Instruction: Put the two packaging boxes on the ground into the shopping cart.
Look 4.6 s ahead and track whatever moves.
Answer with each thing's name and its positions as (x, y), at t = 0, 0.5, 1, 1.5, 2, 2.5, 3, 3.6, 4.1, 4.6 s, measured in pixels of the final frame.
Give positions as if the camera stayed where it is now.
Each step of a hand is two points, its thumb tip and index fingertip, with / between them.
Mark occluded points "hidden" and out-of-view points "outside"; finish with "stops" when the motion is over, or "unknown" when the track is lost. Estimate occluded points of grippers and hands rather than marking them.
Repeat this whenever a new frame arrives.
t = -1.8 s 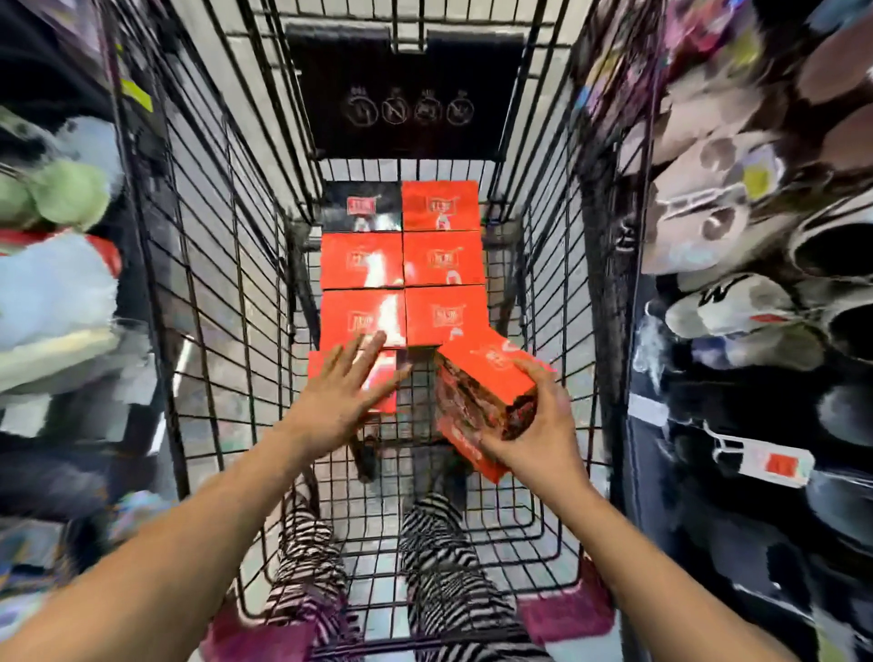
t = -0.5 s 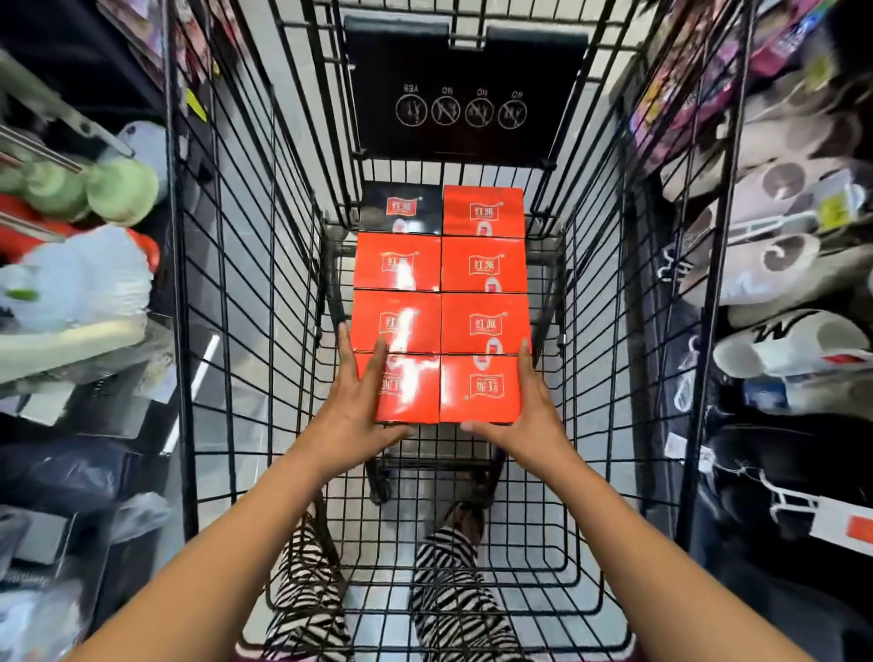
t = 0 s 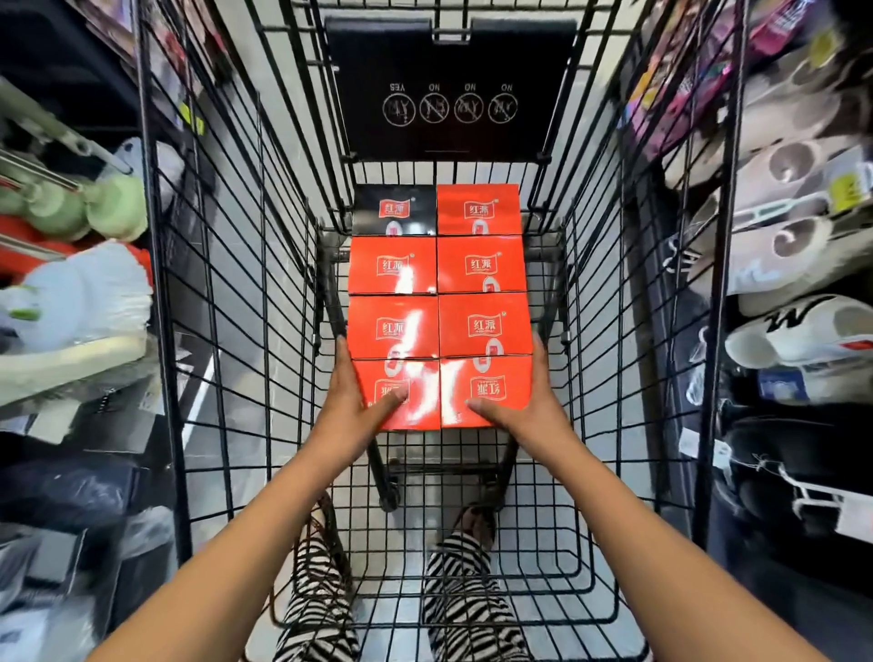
left hand: (409, 390)/(354, 332) (405, 391)/(346, 331) outside outside outside outside outside outside outside unknown
right hand: (465, 405)/(528, 330) (469, 402)/(531, 331) outside outside outside outside outside outside outside outside

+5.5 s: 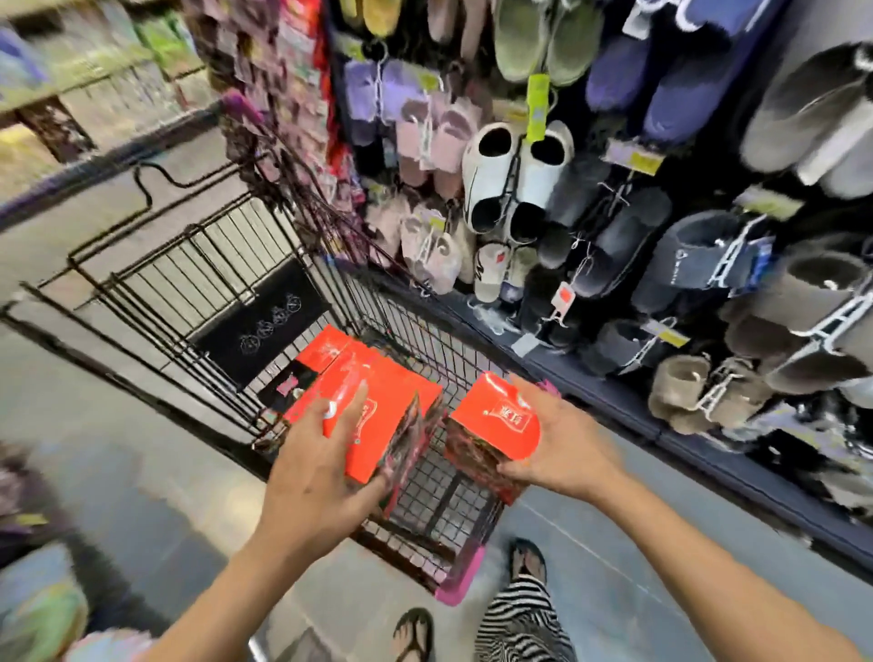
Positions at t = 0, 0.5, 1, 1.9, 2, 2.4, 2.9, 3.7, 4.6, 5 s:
red food box: (382, 430) (439, 445) (419, 468) (413, 466) (413, 464) (413, 460) (416, 447) hidden hidden hidden
red food box: (492, 430) (498, 396) (464, 417) (441, 427) stops
left hand: (390, 469)/(363, 381) (459, 475)/(416, 423) (427, 491)/(402, 445) (441, 482)/(372, 454) (444, 479)/(372, 454) (439, 472)/(372, 454) (447, 410)/(395, 405) outside outside outside
right hand: (499, 466)/(504, 376) (516, 416)/(490, 356) (483, 433)/(445, 385) (455, 455)/(426, 385) (454, 449)/(427, 382) (452, 449)/(429, 378) (455, 404)/(448, 358) outside outside outside

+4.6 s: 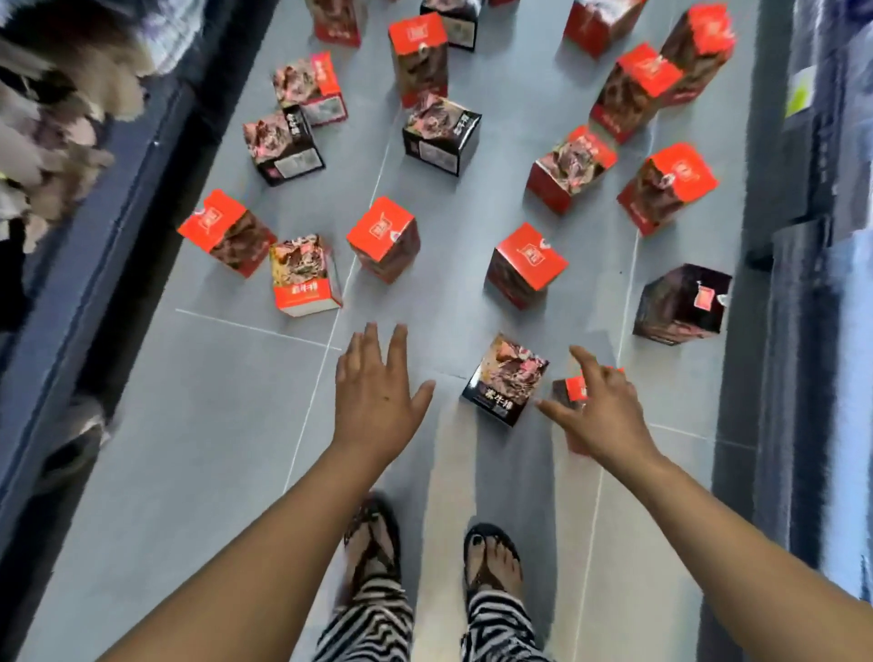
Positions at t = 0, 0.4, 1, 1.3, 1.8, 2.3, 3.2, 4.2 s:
red food box: (385, 239) (385, 239) (390, 257) (390, 260) (388, 257) (301, 246) hidden hidden
red food box: (527, 265) (527, 265) (510, 247) (501, 235) (475, 234) (427, 234) hidden hidden
left hand: (430, 373)/(395, 320) (425, 283)/(404, 235) (399, 270)/(394, 215) (398, 272)/(391, 220) (400, 268)/(389, 217) (324, 283)/(283, 186) unknown
right hand: (535, 399)/(572, 344) (515, 317)/(564, 267) (501, 275)/(542, 224) (491, 252)/(533, 211) (459, 270)/(490, 229) (413, 253)/(422, 173) unknown

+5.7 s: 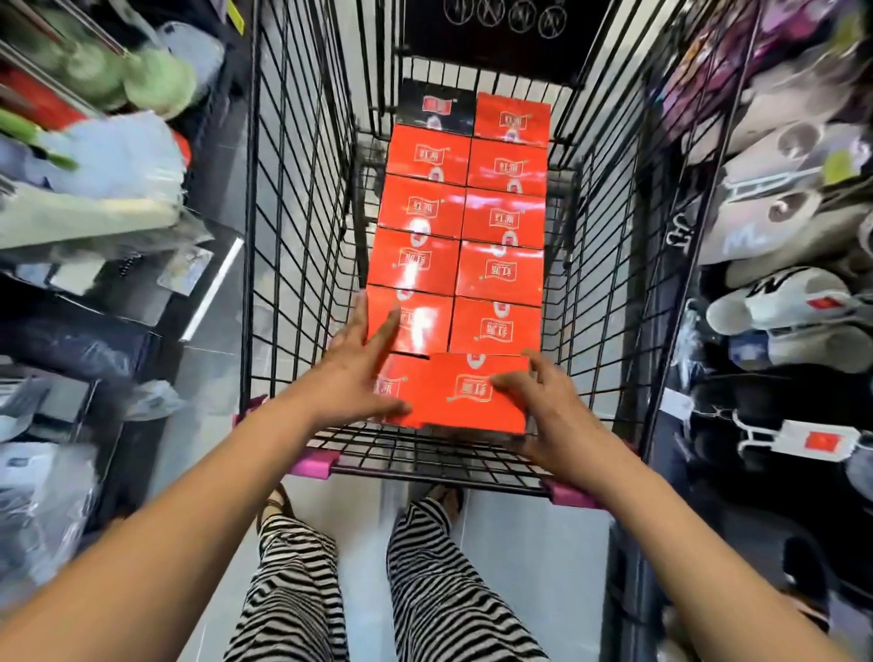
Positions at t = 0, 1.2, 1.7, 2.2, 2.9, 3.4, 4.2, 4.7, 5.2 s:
left hand: (409, 411)/(402, 304) (407, 412)/(364, 295) (411, 412)/(374, 307) (422, 408)/(389, 303) outside outside outside outside outside
right hand: (500, 437)/(489, 375) (454, 426)/(522, 324) (457, 433)/(527, 327) (464, 426)/(529, 324) outside outside outside outside outside

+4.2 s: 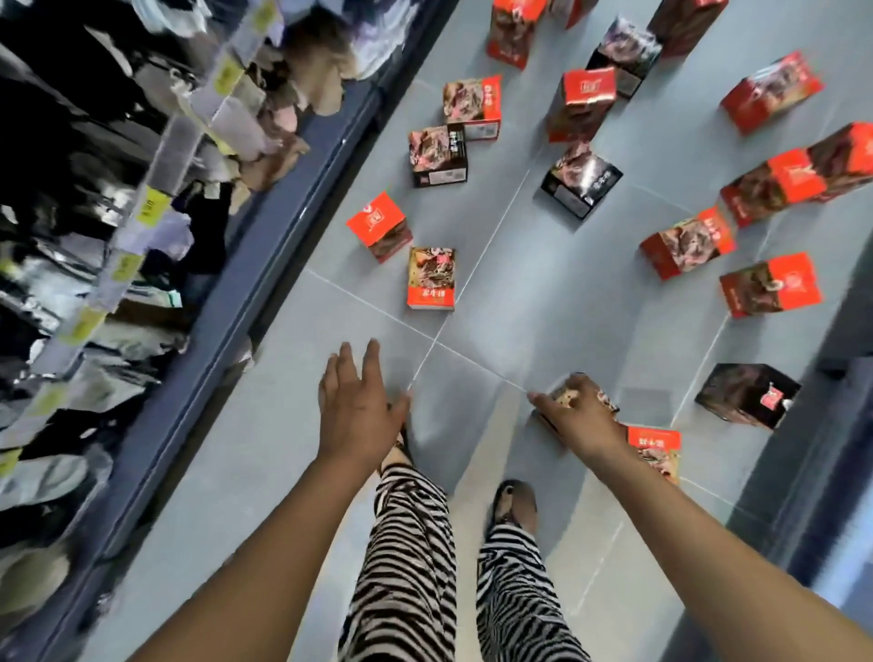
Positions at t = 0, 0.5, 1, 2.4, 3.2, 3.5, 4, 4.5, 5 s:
red food box: (381, 227) (381, 227) (381, 227) (388, 224) (265, 283) (175, 493) outside hidden hidden
red food box: (431, 277) (431, 277) (441, 266) (434, 271) (427, 258) (301, 370) outside outside hidden
left hand: (404, 382)/(367, 333) (431, 289)/(406, 252) (449, 281)/(431, 244) (399, 233)/(389, 195) (306, 302)/(255, 252) (196, 506)/(152, 463) outside unknown
right hand: (529, 389)/(557, 384) (451, 272)/(480, 267) (433, 249)/(450, 227) (433, 283)/(458, 249) (428, 273)/(439, 168) (301, 394)/(291, 256) outside unknown

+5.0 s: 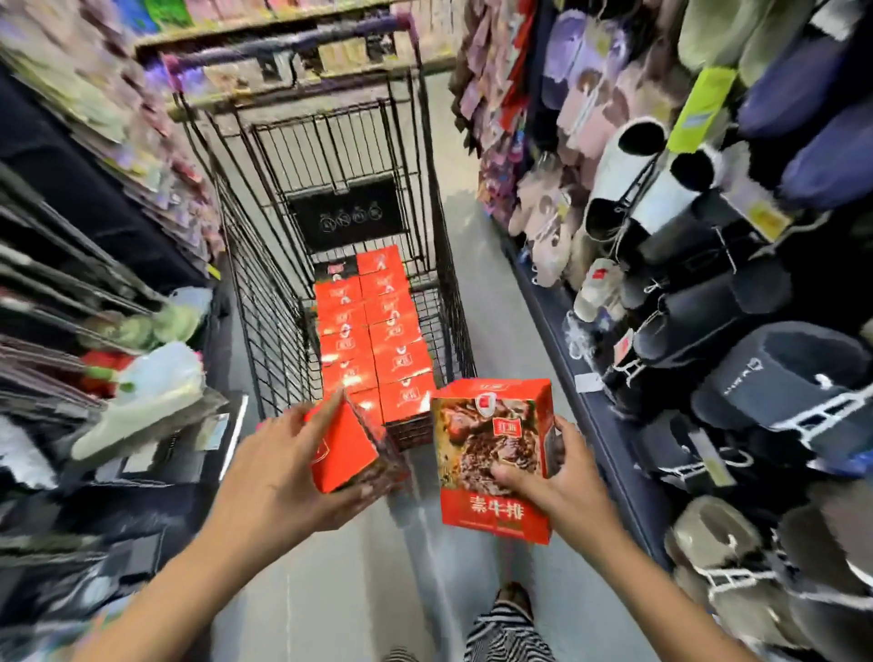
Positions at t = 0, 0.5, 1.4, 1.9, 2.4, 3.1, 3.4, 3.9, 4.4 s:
red food box: (352, 448) (304, 313) (327, 244) (323, 240) (326, 240) (334, 237) (334, 237) hidden hidden
red food box: (494, 457) (411, 300) (383, 237) (369, 222) (370, 222) (375, 222) (375, 222) hidden hidden
left hand: (377, 495)/(342, 384) (324, 320)/(278, 263) (345, 248)/(337, 209) (330, 240)/(309, 212) (330, 238)/(309, 213) (358, 211)/(334, 180) unknown
right hand: (491, 475)/(524, 421) (405, 299)/(435, 280) (372, 246)/(399, 229) (362, 231)/(386, 194) (367, 233)/(377, 201) (399, 217)/(412, 188) (539, 255)/(574, 231) outside outside

